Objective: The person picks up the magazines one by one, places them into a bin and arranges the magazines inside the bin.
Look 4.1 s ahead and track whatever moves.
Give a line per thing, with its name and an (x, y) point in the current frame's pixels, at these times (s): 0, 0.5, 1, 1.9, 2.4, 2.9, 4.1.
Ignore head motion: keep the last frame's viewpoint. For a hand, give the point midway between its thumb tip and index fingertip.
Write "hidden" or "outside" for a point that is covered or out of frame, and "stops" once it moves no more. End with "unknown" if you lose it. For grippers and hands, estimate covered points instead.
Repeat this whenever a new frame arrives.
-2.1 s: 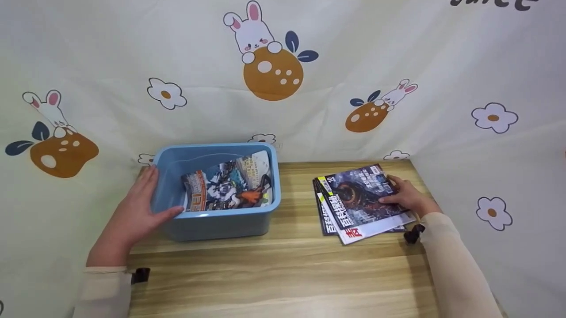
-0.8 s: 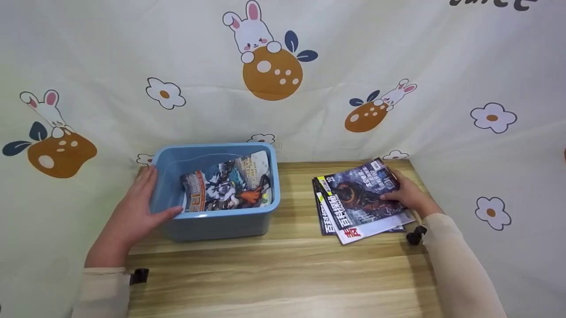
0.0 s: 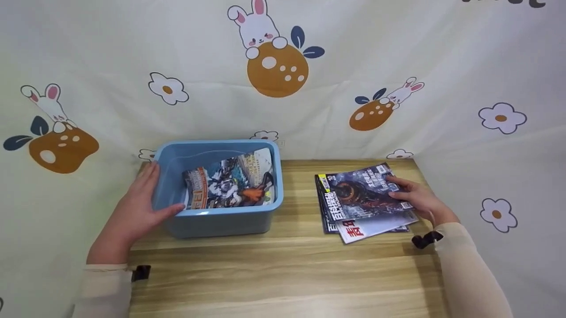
dark magazine with orange ring cover: (363, 192) (360, 187) (354, 180) (320, 167) (299, 167) (279, 168) (242, 170)
right hand: (384, 187) (383, 185) (379, 180) (352, 168) (331, 165) (311, 166) (273, 164)

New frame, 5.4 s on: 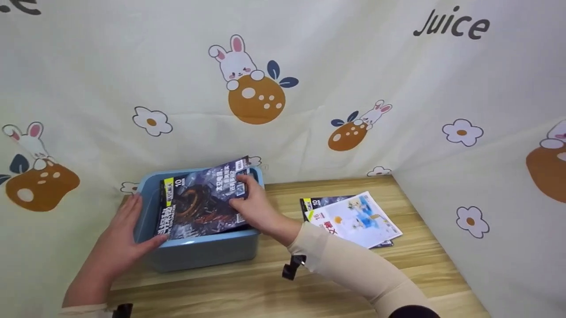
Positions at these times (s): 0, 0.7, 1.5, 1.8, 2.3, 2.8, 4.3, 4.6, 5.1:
right hand: (230, 190) (224, 196) (266, 191) (310, 201) (353, 209) (369, 213) stops

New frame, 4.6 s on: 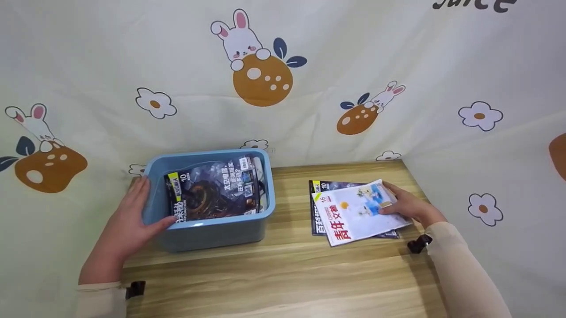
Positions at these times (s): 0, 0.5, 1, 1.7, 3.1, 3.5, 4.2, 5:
white magazine with red title: (362, 212) (360, 211) (357, 198) (343, 184) (303, 172) (282, 172) (256, 176) (226, 180)
right hand: (377, 198) (377, 198) (380, 190) (371, 177) (337, 161) (318, 161) (289, 162) (258, 165)

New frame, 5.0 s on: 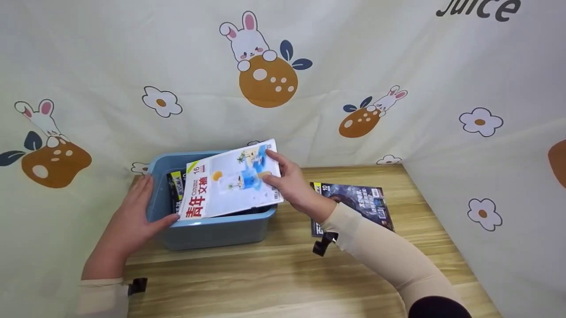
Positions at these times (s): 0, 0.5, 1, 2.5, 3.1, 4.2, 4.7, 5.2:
white magazine with red title: (230, 180) (219, 182) (213, 185) (218, 197) stops
right hand: (261, 165) (246, 167) (240, 168) (269, 168) (362, 189) (372, 211) stops

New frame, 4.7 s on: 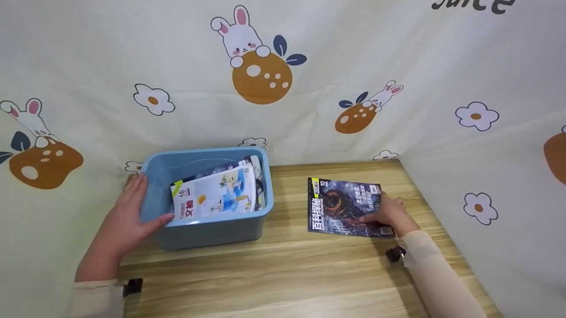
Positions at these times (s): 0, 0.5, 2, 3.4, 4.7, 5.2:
dark magazine with orange ring cover: (348, 208) (348, 207) (340, 187) (319, 171) (266, 169) (243, 172)
right hand: (365, 210) (365, 207) (363, 184) (345, 164) (296, 159) (275, 161)

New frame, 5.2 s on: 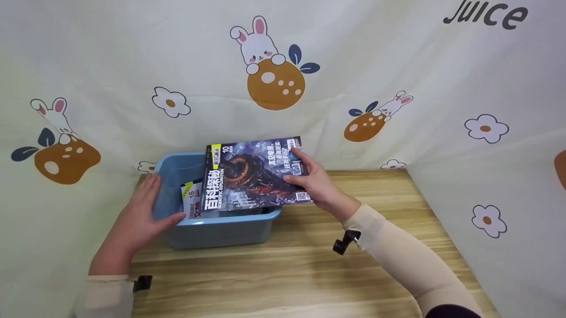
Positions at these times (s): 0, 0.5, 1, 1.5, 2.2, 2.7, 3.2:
dark magazine with orange ring cover: (256, 175) (239, 178) (227, 180) (219, 182) (216, 185) (219, 187) (219, 188)
right hand: (284, 166) (267, 167) (256, 168) (249, 170) (243, 172) (242, 175) (245, 171)

